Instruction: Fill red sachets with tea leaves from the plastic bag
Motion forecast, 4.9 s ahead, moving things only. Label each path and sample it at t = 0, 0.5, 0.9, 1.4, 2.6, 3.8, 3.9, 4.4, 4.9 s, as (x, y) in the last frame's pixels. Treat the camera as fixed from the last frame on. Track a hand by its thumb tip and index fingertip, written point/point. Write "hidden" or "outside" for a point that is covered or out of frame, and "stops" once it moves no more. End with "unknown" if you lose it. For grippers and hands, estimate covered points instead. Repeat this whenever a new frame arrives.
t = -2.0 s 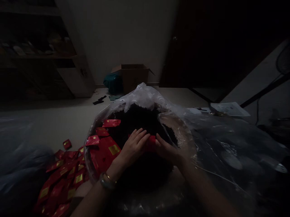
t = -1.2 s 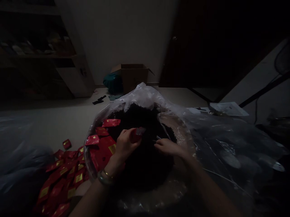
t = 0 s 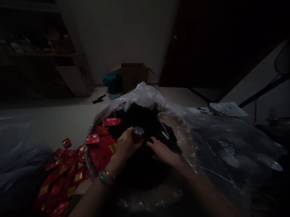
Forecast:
red sachet with gold label: (137, 136) (139, 137) (146, 142) (147, 144) (138, 137) (145, 138) (146, 137) (150, 141) (146, 143)
left hand: (139, 138)/(134, 130) (141, 139)/(136, 131) (144, 145)/(145, 138) (145, 145)/(145, 138) (141, 138)/(135, 129) (148, 147)/(142, 130) (148, 147)/(145, 136) (149, 154)/(150, 146) (151, 152)/(151, 146)
right hand: (156, 157)/(146, 146) (155, 151)/(147, 142) (159, 139)/(157, 135) (152, 143)/(146, 132) (154, 157)/(147, 138) (151, 139)/(147, 139) (154, 136)/(150, 136) (156, 134)/(153, 138) (150, 147)/(146, 145)

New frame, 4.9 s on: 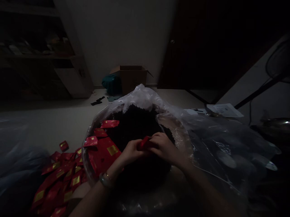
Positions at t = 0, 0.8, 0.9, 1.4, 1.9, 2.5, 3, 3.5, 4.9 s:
red sachet with gold label: (145, 145) (143, 152) (142, 152) (142, 148) (146, 146) (146, 146) (146, 151) (151, 155) (146, 151)
left hand: (149, 154)/(149, 148) (149, 149)/(149, 145) (148, 145)/(147, 143) (144, 138)/(141, 140) (146, 147)/(146, 143) (139, 146)/(145, 137) (144, 153)/(147, 152) (148, 155)/(154, 147) (141, 149)/(146, 145)
right hand: (149, 148)/(145, 146) (148, 148)/(147, 150) (148, 148)/(146, 148) (147, 142)/(146, 138) (151, 139)/(149, 139) (154, 140)/(152, 141) (150, 152)/(149, 154) (156, 154)/(154, 155) (148, 153)/(144, 150)

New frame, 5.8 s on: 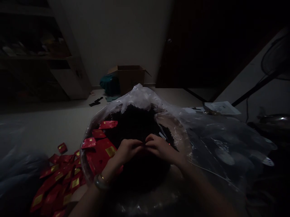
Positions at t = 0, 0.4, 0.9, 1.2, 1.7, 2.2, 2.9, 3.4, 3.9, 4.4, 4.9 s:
red sachet with gold label: (144, 152) (145, 152) (142, 144) (144, 144) (146, 146) (148, 149) (140, 152) (140, 151) (141, 156) (142, 151) (141, 153)
black handheld heat sealer: (163, 137) hidden hidden hidden hidden hidden hidden (161, 134) (158, 127) (154, 128) (147, 138)
left hand: (142, 147)/(144, 146) (142, 140)/(140, 143) (149, 151)/(146, 141) (150, 156)/(146, 147) (146, 164)/(143, 160) (142, 149)/(141, 131) (148, 147)/(147, 147) (146, 144)/(146, 144) (142, 137)/(141, 144) (152, 152)/(149, 146) (151, 151)/(147, 149)
right hand: (146, 148)/(144, 150) (146, 140)/(148, 143) (146, 137)/(146, 138) (146, 138)/(146, 135) (151, 134)/(156, 140) (150, 141)/(153, 145) (145, 139)/(146, 141) (163, 142)/(162, 135) (154, 134)/(155, 135) (147, 139)/(150, 135) (146, 140)/(143, 139)

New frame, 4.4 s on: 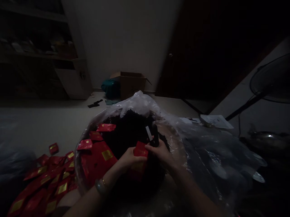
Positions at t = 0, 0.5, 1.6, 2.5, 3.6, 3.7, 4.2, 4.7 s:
red sachet with gold label: (140, 157) (138, 158) (139, 159) (138, 162) (136, 158) (138, 159) (145, 154) (85, 147)
black handheld heat sealer: (152, 134) (144, 144) (144, 145) (144, 146) (151, 143) (150, 142) hidden hidden
left hand: (149, 158)/(146, 152) (148, 157)/(144, 155) (148, 157)/(145, 154) (141, 142)/(142, 143) (139, 141)/(140, 144) (140, 142)/(141, 145) (138, 144)/(143, 147) (139, 153)/(142, 155)
right hand: (144, 145)/(148, 141) (144, 145)/(141, 145) (144, 148)/(144, 149) (144, 148)/(143, 152) (149, 142)/(150, 143) (147, 141)/(145, 142) (150, 139)/(151, 143) (156, 141)/(148, 131)

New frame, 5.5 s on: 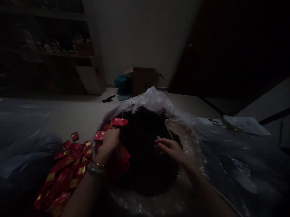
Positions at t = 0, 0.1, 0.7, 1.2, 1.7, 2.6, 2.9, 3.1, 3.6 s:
red sachet with gold label: (119, 151) (118, 148) (152, 147) (155, 151) (153, 151) (158, 146) (157, 146) (157, 148) (155, 146)
left hand: (118, 136)/(121, 135) (125, 135)/(128, 132) (154, 148)/(152, 153) (155, 149)/(152, 157) (154, 142)/(154, 149) (155, 148)/(157, 143) (153, 151)/(157, 140) (152, 152)/(157, 140) (149, 150)/(152, 140)
right hand: (157, 144)/(154, 143) (157, 143)/(154, 141) (159, 143)/(155, 133) (157, 143)/(157, 144) (157, 147)/(157, 152) (156, 142)/(154, 152) (157, 143)/(151, 150) (160, 141)/(151, 149) (159, 140)/(152, 147)

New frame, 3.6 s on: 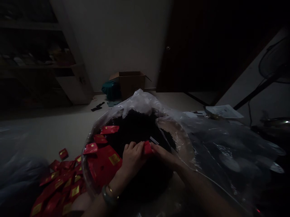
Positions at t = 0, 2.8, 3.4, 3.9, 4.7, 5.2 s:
red sachet with gold label: (146, 149) (131, 138) (131, 140) (131, 138) stops
left hand: (143, 154)/(144, 143) (131, 141)/(128, 133) (131, 142)/(132, 135) stops

